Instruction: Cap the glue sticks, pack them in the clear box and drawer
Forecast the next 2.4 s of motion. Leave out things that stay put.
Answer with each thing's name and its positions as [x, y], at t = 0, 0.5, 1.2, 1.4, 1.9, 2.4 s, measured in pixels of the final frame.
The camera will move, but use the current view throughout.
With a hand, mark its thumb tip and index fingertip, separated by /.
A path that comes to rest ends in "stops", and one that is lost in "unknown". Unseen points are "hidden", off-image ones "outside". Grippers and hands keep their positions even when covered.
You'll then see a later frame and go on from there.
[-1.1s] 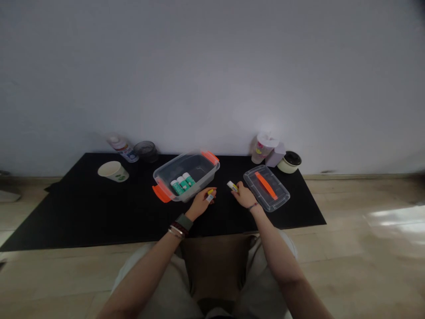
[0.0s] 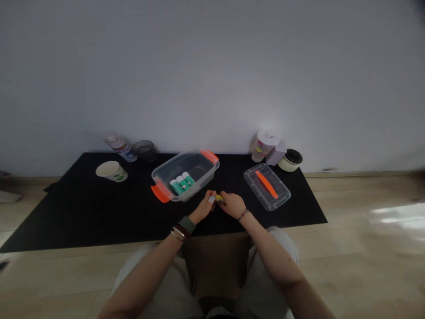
yellow glue stick cap: [216, 198] [217, 195] [218, 192] stops
left hand: [216, 191]/[215, 198] [217, 195]/[216, 202] [216, 191]/[216, 198] [216, 187]/[217, 194] [219, 188]/[220, 186] [219, 189]/[221, 188]
right hand: [219, 203]/[221, 199] [221, 204]/[223, 202] [220, 199]/[222, 199] [219, 198]/[222, 196] [216, 197]/[220, 197] [210, 202]/[218, 204]

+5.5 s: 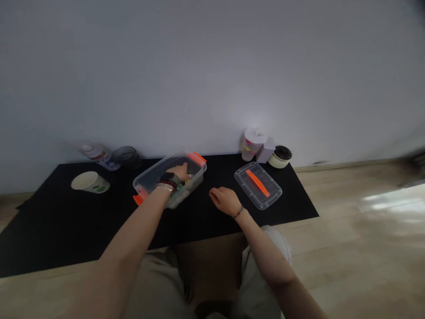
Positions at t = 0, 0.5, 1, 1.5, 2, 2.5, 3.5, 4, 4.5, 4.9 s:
yellow glue stick: hidden [184, 178] [188, 175] [200, 185] [216, 198] [225, 199] [224, 203] stops
yellow glue stick cap: hidden [182, 174] [186, 171] [199, 177] [215, 190] [225, 190] [224, 191] hidden hidden hidden
clear box with orange latches: [170, 180] [171, 182] [174, 180] [189, 185] [208, 195] stops
clear lid with orange handle: [258, 184] [258, 184] [258, 184] [258, 184] [258, 184] [260, 184] [266, 177] [223, 180] [206, 190] [206, 191]
right hand: [211, 195]/[210, 198] [214, 193]/[213, 195] [218, 191]/[217, 192] [233, 174]/[231, 173] [230, 182]/[230, 178] [252, 176]/[256, 170] [265, 174]/[267, 169] [226, 179]/[221, 172] [208, 187]/[203, 180] [202, 189]/[198, 182]

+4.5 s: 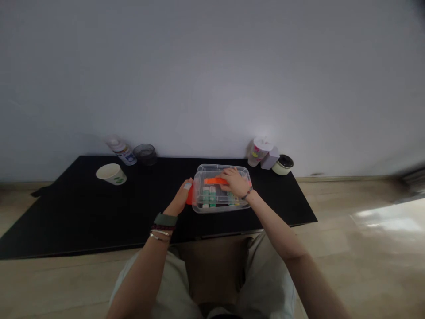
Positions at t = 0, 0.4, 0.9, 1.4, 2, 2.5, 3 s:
left hand: [195, 178]/[194, 186] [198, 183]/[196, 187] [197, 185]/[196, 187] [198, 185]/[194, 187] [195, 190]/[196, 186] [197, 184]/[192, 180] [219, 192]/[219, 177]
right hand: [220, 186]/[216, 179] [215, 187]/[211, 181] [217, 186]/[214, 179] [217, 185]/[214, 173] [217, 192]/[214, 179] [218, 187]/[217, 174] [251, 183]/[245, 184]

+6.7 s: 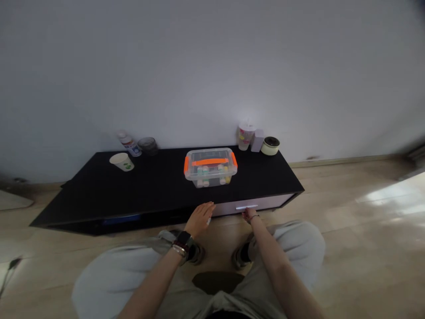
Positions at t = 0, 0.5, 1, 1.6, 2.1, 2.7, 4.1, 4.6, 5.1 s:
clear box with orange latches: [211, 170] [211, 170] [211, 170] [212, 170] [213, 171] [242, 209] hidden hidden [226, 210]
clear lid with orange handle: [211, 162] [211, 162] [211, 162] [211, 162] [212, 164] [242, 204] hidden hidden [226, 206]
white drawer: [246, 206] [247, 212] [247, 221] [246, 229] [249, 237] [252, 243] [255, 252] [255, 252] [252, 250]
left hand: [210, 215]/[217, 207] [222, 223]/[229, 213] [217, 223]/[215, 223] [216, 234]/[215, 237] [216, 247]/[215, 246] [214, 255]/[217, 251] [207, 270]/[216, 251] [208, 269]/[216, 251] [208, 259]/[215, 235]

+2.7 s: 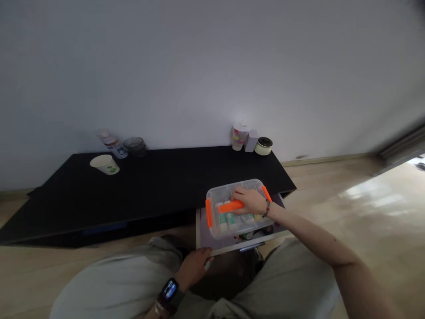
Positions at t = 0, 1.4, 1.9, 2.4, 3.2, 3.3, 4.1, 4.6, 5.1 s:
clear box with orange latches: [238, 211] hidden hidden [224, 223] stops
clear lid with orange handle: [238, 206] hidden hidden [226, 222] stops
white drawer: [248, 244] [251, 252] [251, 252] [249, 250] [245, 218] [245, 218] [247, 206] stops
left hand: [210, 260]/[213, 254] [203, 275]/[212, 255] [204, 274]/[212, 255] [204, 264]/[211, 239] [207, 227]/[208, 207] [206, 225]/[209, 206] [205, 212]/[211, 200] [202, 210]/[211, 200] [205, 215]/[210, 205]

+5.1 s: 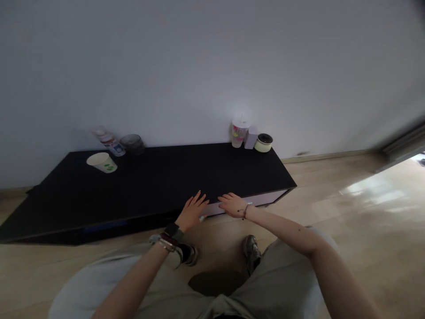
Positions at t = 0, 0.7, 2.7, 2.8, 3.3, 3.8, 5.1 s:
clear box with orange latches: [222, 223] [222, 223] [222, 223] [222, 223] hidden hidden [197, 165]
clear lid with orange handle: [222, 224] [222, 224] [222, 224] [222, 224] hidden hidden [197, 160]
white drawer: [246, 204] [246, 204] [245, 232] [247, 237] [250, 258] [245, 245] [222, 200]
left hand: [204, 213]/[209, 202] [177, 165]/[178, 156] [213, 243]/[220, 233] [213, 249]/[220, 239] [202, 267]/[211, 243] [205, 246]/[197, 224] [177, 164]/[172, 162]
right hand: [224, 212]/[217, 208] [226, 166]/[229, 152] unknown

